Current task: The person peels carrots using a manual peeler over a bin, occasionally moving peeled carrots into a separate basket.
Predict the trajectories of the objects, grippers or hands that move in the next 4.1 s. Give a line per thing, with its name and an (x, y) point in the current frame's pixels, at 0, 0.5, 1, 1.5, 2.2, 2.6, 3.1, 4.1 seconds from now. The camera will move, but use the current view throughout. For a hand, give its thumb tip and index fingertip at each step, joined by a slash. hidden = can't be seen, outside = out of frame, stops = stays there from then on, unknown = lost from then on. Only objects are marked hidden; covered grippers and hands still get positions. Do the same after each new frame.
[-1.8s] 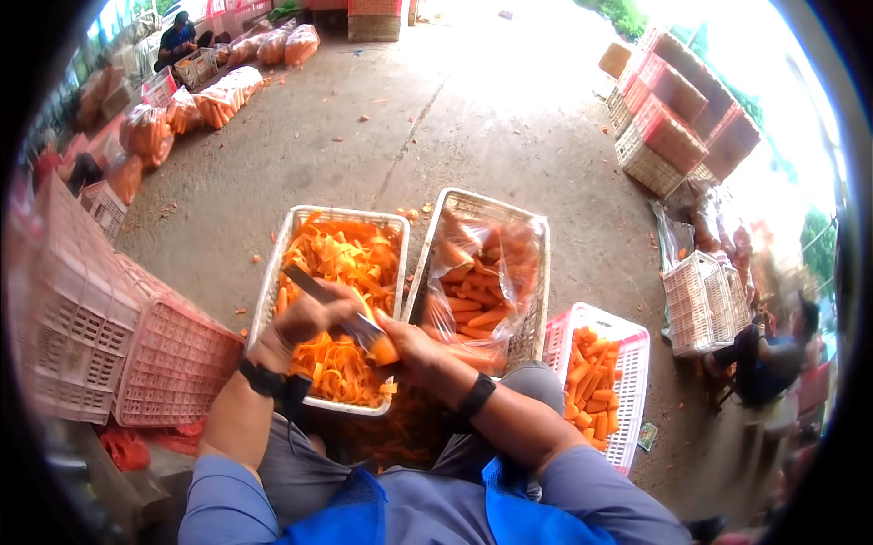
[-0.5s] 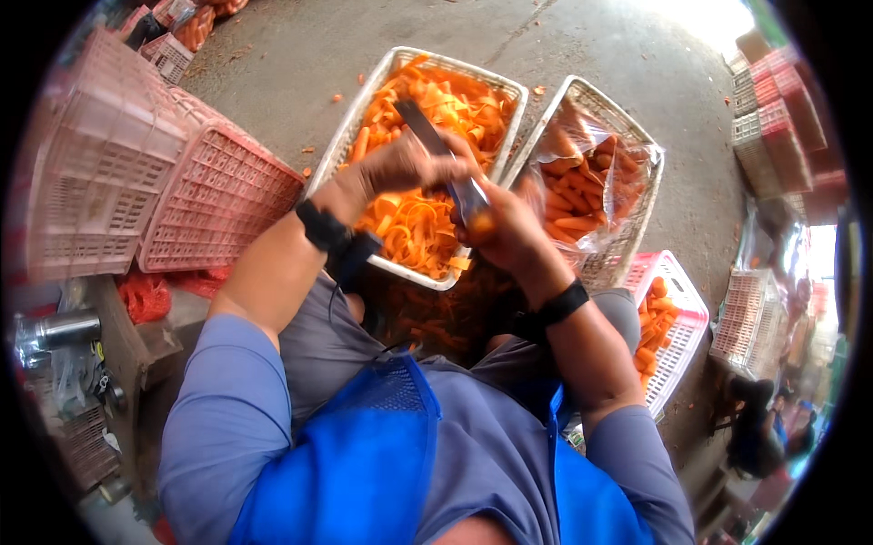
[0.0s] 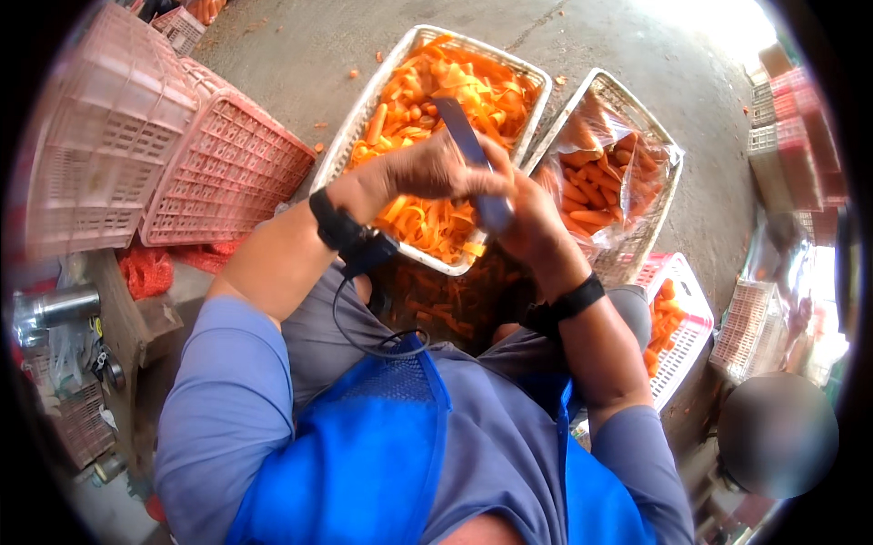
metal peeler knife: (473, 161) (452, 124) (403, 80) (386, 71) (395, 75) (438, 112) (476, 168) (403, 89)
left hand: (505, 177)/(509, 176) (492, 138)/(493, 139) (441, 83)/(447, 91) (420, 71)/(425, 78) (428, 78)/(437, 79) (473, 125)/(475, 124) (512, 196)/(511, 194) (448, 88)/(455, 102)
right hand: (505, 159)/(475, 167) (508, 161)/(481, 167) (512, 159)/(482, 164) (508, 163)/(477, 172) (512, 168)/(480, 175) (496, 174)/(470, 177) (499, 180)/(475, 182) (510, 161)/(477, 175)

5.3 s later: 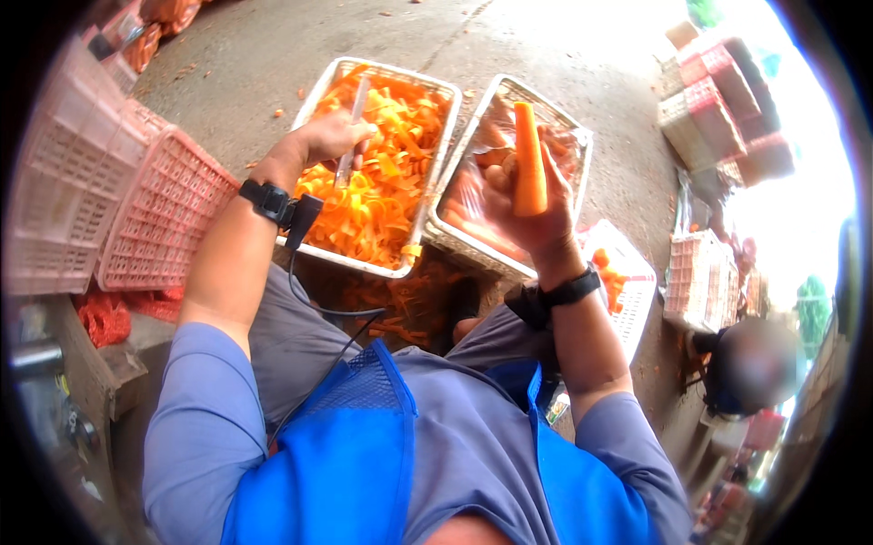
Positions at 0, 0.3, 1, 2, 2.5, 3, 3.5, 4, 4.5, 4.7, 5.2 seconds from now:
metal peeler knife: (352, 129) (373, 120) (333, 83) (558, 235) (415, 137) (385, 150) (365, 165) (392, 146) (405, 153) (393, 154) (410, 172)
tapered orange carrot: (528, 159) (511, 184) (467, 189) (583, 356) hidden hidden hidden hidden hidden hidden hidden
thick orange carrot: hidden hidden hidden hidden hidden hidden (505, 208) (511, 152) (450, 172) (450, 180) (450, 173)
left hand: (375, 128)/(362, 149) (397, 107)/(396, 136) (360, 68)/(374, 99) (553, 252)/(559, 245) (416, 148)/(420, 143) (399, 162)/(400, 155) (376, 177)/(376, 166) (411, 152)/(408, 153) (431, 160)/(436, 154) (402, 164)/(407, 161) (410, 172)/(408, 172)
right hand: (542, 148)/(511, 156) (531, 171)/(501, 166) (484, 172)/(444, 178) (577, 360)/(582, 357) (537, 335)/(537, 329) (535, 209)/(530, 210) (495, 213)/(503, 209) (541, 149)/(531, 149) (457, 196)/(447, 172) (439, 195)/(431, 173) (433, 182)/(430, 164)

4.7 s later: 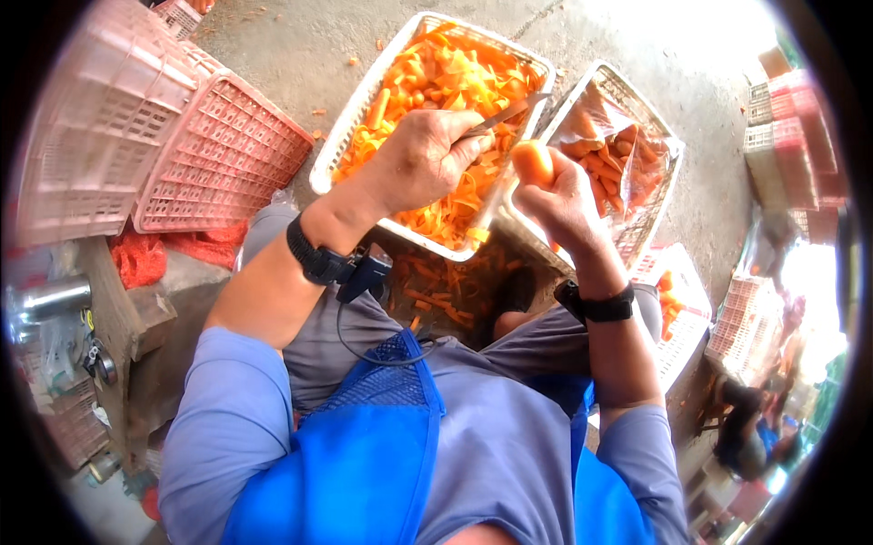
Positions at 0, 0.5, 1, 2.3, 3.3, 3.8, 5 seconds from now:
metal peeler knife: (477, 131) (493, 154) (445, 135) (446, 105) (395, 49) (386, 54) (382, 58)
thick orange carrot: (536, 172) (538, 163) (517, 188) (528, 162) (481, 152) (465, 158) (469, 145)
left hand: (487, 145)/(492, 141) (492, 154)/(491, 153) (458, 144)/(452, 143) (465, 122)/(459, 130) (428, 45)/(433, 57) (413, 56)/(418, 63) (387, 68)/(400, 58)
right hand: (521, 187)/(515, 159) (516, 170)/(516, 148) (492, 182)/(492, 163) (538, 146)/(517, 157) (503, 129)/(471, 144) (490, 128)/(457, 139) (465, 168)/(459, 138)

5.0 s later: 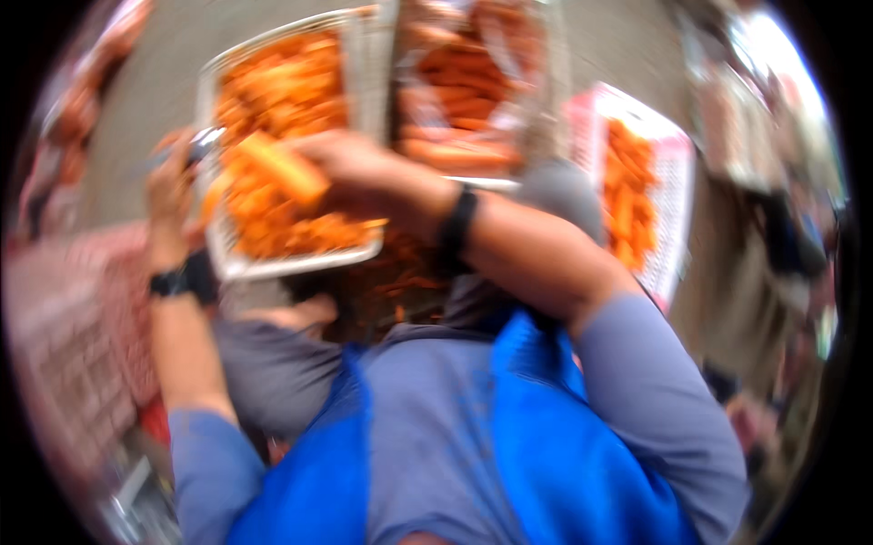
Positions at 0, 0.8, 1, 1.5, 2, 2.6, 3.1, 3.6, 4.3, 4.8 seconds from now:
metal peeler knife: (183, 151) (190, 159) (256, 179) (247, 181) (194, 159) (177, 164) (167, 160) (248, 177) (174, 158) (189, 152)
thick orange carrot: (285, 170) (323, 160) (330, 166) (334, 161) (322, 172) (293, 180) (298, 173) (304, 164) (313, 152) (317, 164)
left hand: (193, 155)/(197, 137) (220, 141)/(231, 137) (293, 173)/(300, 165) (278, 173)/(284, 166) (224, 142)/(238, 136) (198, 135)/(212, 130) (183, 136)/(195, 131) (277, 168)/(291, 164) (193, 134)/(205, 132) (218, 134)/(234, 128)
right hand: (292, 196)/(274, 170) (318, 127)/(303, 151) (307, 140)/(290, 160) (315, 137)/(297, 155) (312, 140)/(291, 167) (290, 194)/(283, 181) (296, 204)/(289, 173) (309, 130)/(292, 159) (315, 122)/(292, 144) (313, 136)/(291, 167)

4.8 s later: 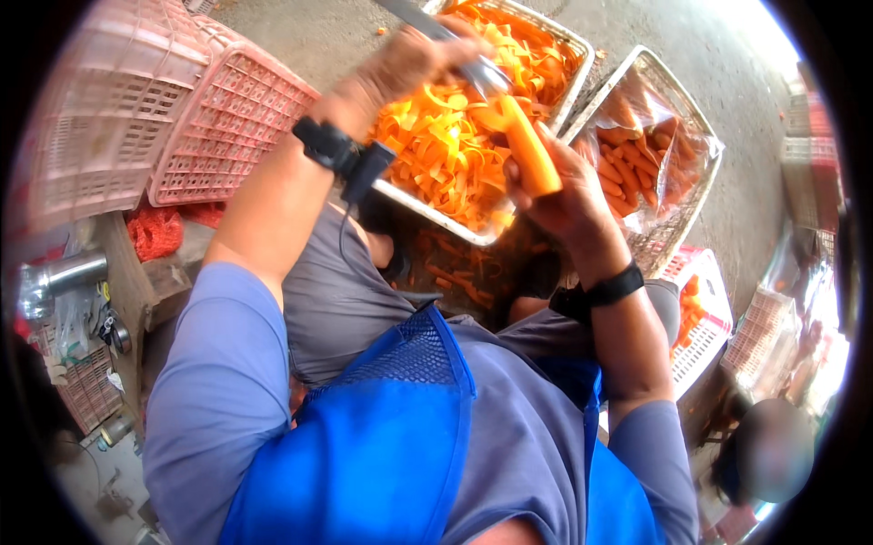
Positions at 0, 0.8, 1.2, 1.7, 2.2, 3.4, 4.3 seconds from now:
metal peeler knife: (439, 38) (450, 71) (425, 33) (407, 35) (381, 27) (460, 70) (435, 31)
thick orange carrot: (529, 146) (540, 131) (526, 150) (517, 144) (538, 141) (525, 151) (680, 208)
left hand: (483, 52)/(491, 59) (489, 70)/(496, 81) (473, 48)/(478, 49) (458, 51)/(460, 55) (426, 30)/(435, 36) (500, 72)/(505, 74) (483, 35)/(484, 36)
right hand: (546, 125)/(505, 129) (517, 140)/(521, 129) (510, 167)/(513, 146) (502, 164)/(530, 152) (524, 155)/(538, 143) (503, 174)/(506, 169) (676, 215)/(656, 233)

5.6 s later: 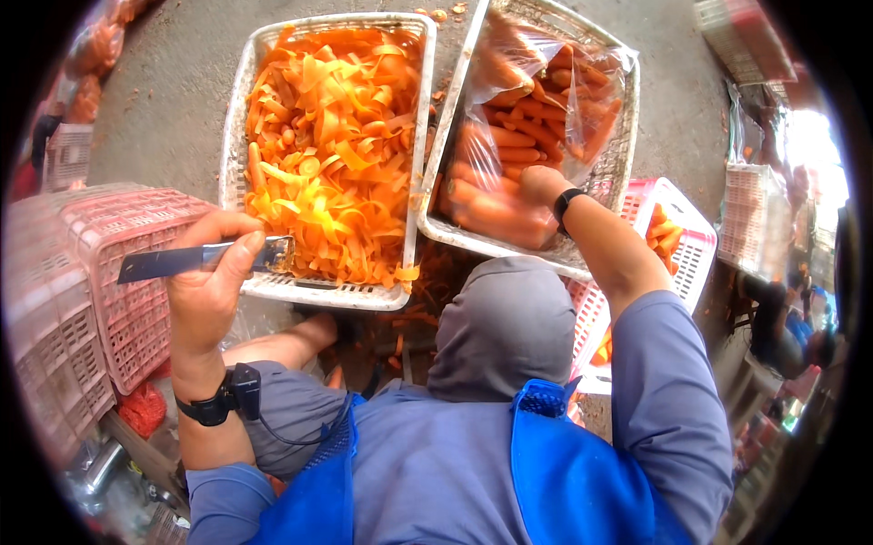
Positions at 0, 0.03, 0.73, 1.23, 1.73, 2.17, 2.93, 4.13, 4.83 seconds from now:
metal peeler knife: (207, 258) (208, 256) (213, 265) (247, 201) (246, 178) (263, 185) (210, 240) (307, 246) (286, 219)
long orange carrot: hidden hidden (538, 168) (491, 116) (350, 196) (328, 213) (273, 252) (359, 215) (351, 204)
left hand: (258, 237)/(257, 232) (260, 237)/(258, 232) (266, 245)/(264, 239) (264, 175)/(310, 190) (239, 164)/(301, 169) (219, 152)/(298, 164) (149, 223)/(231, 232) (322, 257)/(318, 244) (296, 229)/(297, 208)
right hand: (523, 187)/(528, 187) (523, 186)/(527, 187) (531, 179)/(539, 171) (573, 122)/(555, 142) (650, 351)/(667, 267) (652, 442)/(723, 327) outside/(760, 452) (351, 261)/(340, 226) (329, 251)/(329, 208)

